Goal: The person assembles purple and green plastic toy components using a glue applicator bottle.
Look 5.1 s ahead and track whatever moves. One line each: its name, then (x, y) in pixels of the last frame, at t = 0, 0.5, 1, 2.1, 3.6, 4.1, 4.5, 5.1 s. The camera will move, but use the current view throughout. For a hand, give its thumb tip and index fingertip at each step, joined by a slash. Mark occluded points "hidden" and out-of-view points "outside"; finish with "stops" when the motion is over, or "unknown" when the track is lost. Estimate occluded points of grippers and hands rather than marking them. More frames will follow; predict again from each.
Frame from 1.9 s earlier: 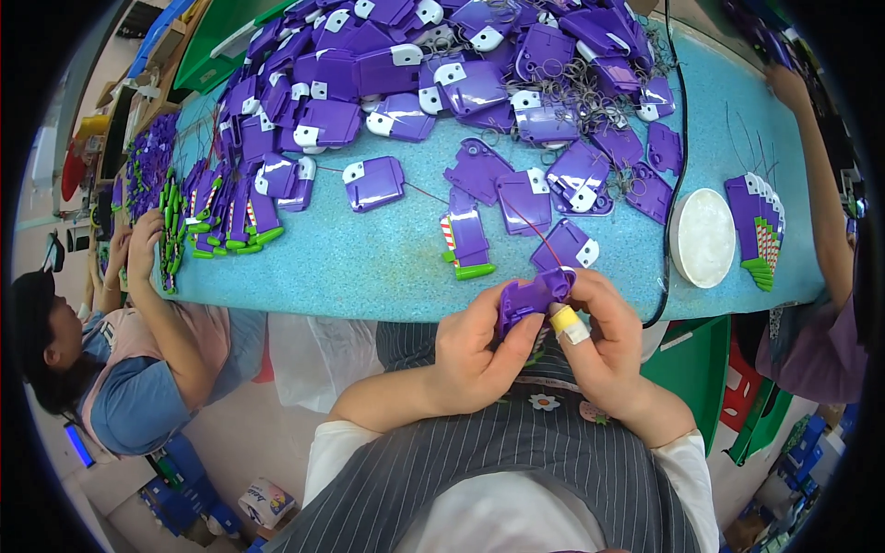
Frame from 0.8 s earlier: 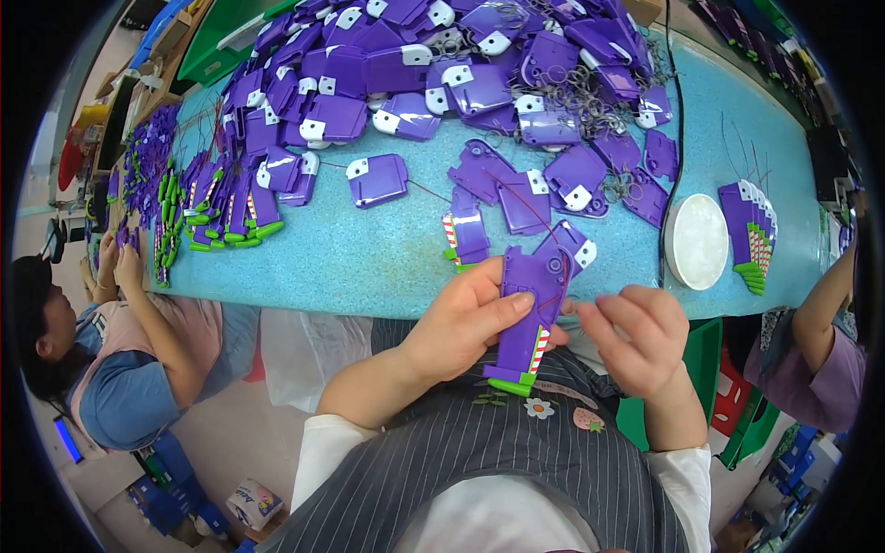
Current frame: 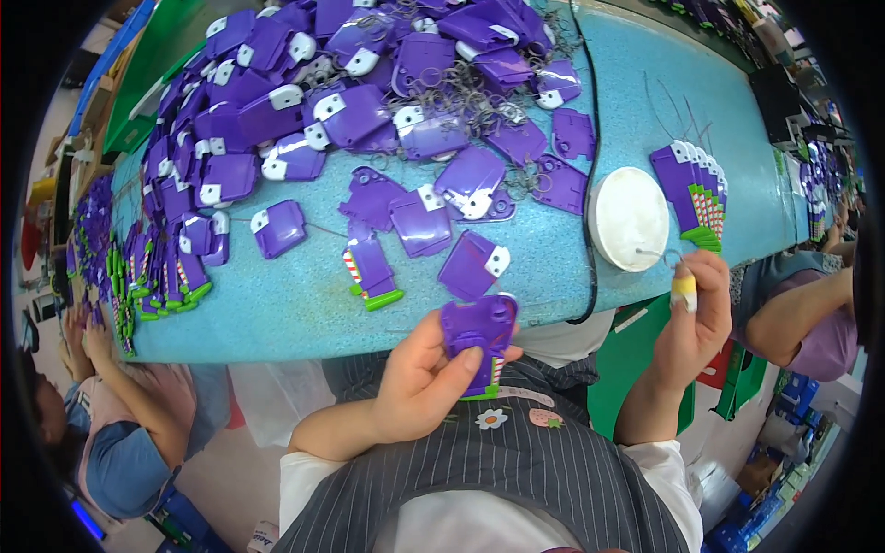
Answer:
purple toy wing with green tip and red wire: (478, 341) (493, 351) (467, 377) (464, 386) (474, 379) (450, 346) (459, 359) (490, 355)
purple cover plate with white corner: (473, 265) (473, 265) (473, 265) (493, 378) (448, 360) (413, 328) (446, 339) (490, 342)
small metal torsion spring: (669, 257) (528, 329) (495, 330) (488, 339) hidden hidden hidden hidden
left hand: (475, 355)/(495, 314) (489, 361)/(499, 314) (469, 390)/(497, 346) (473, 397)/(481, 341) (457, 370)/(452, 340) (421, 340)/(427, 312) (454, 350)/(451, 329) (488, 409)/(446, 378)
right hand: (673, 285)/(683, 271) (544, 345)/(544, 330) (533, 319)/(511, 323) (516, 366)/(516, 331) (505, 385)/(510, 347) (486, 371)/(485, 358) (481, 366)/(484, 356) (512, 347)/(502, 324)

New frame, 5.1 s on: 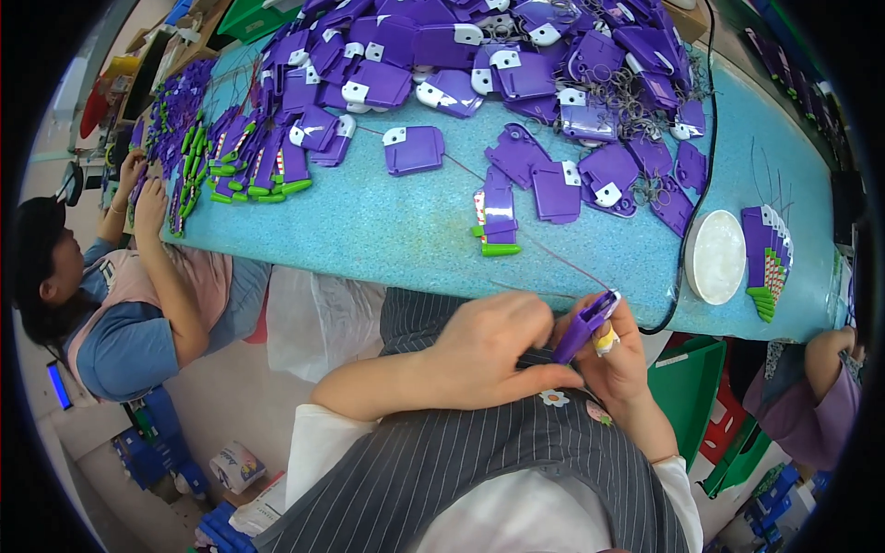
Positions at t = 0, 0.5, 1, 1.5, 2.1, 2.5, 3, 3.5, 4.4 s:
purple toy wing with green tip and red wire: (581, 332) (580, 312) (591, 322) (597, 353) (595, 321) (804, 297) (770, 247) (757, 255) (757, 255)
purple cover plate with white corner: (592, 317) (590, 294) (596, 310) (603, 349) (604, 311) (816, 276) (764, 224) (751, 222) (751, 222)
purple cover plate with white corner: (413, 149) (413, 149) (413, 149) (413, 149) (413, 149) (413, 144) (532, 324) (551, 307) (592, 241)
purple toy wing with green tip and red wire: (498, 213) (498, 213) (498, 213) (498, 213) (498, 213) (498, 213) (498, 213) (498, 213) (461, 263)
left hand: (562, 383)/(532, 343) (586, 336)/(555, 326) (583, 344)/(561, 333) (572, 369)/(569, 354) (571, 338)/(570, 318) (401, 176)/(396, 132) (477, 309)/(518, 307) (508, 335)/(532, 280) (423, 239)/(451, 215)
right hand: (595, 333)/(590, 310) (595, 315)/(587, 287) (619, 330)/(659, 269) (591, 359)/(595, 341) (595, 361)/(601, 297) (808, 293)/(821, 274) (744, 257)/(781, 233) (539, 349)/(569, 265) (518, 327)/(500, 294)

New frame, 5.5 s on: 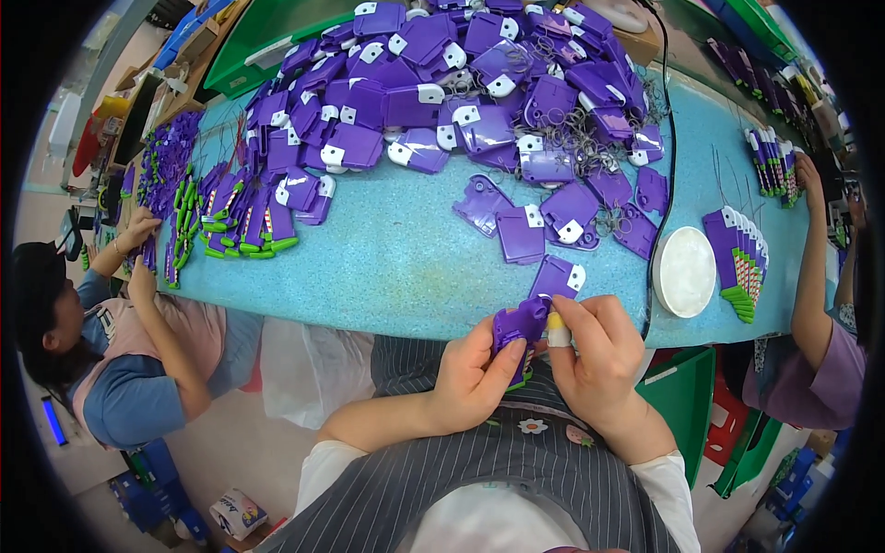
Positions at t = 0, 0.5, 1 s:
purple toy wing with green tip and red wire: (521, 335) (529, 346) (501, 329)
left hand: (516, 347)/(529, 317) (519, 355)/(529, 323) (500, 348)/(499, 314)
right hand: (558, 331)/(562, 294) (555, 305)/(537, 301) (529, 342)/(518, 304)

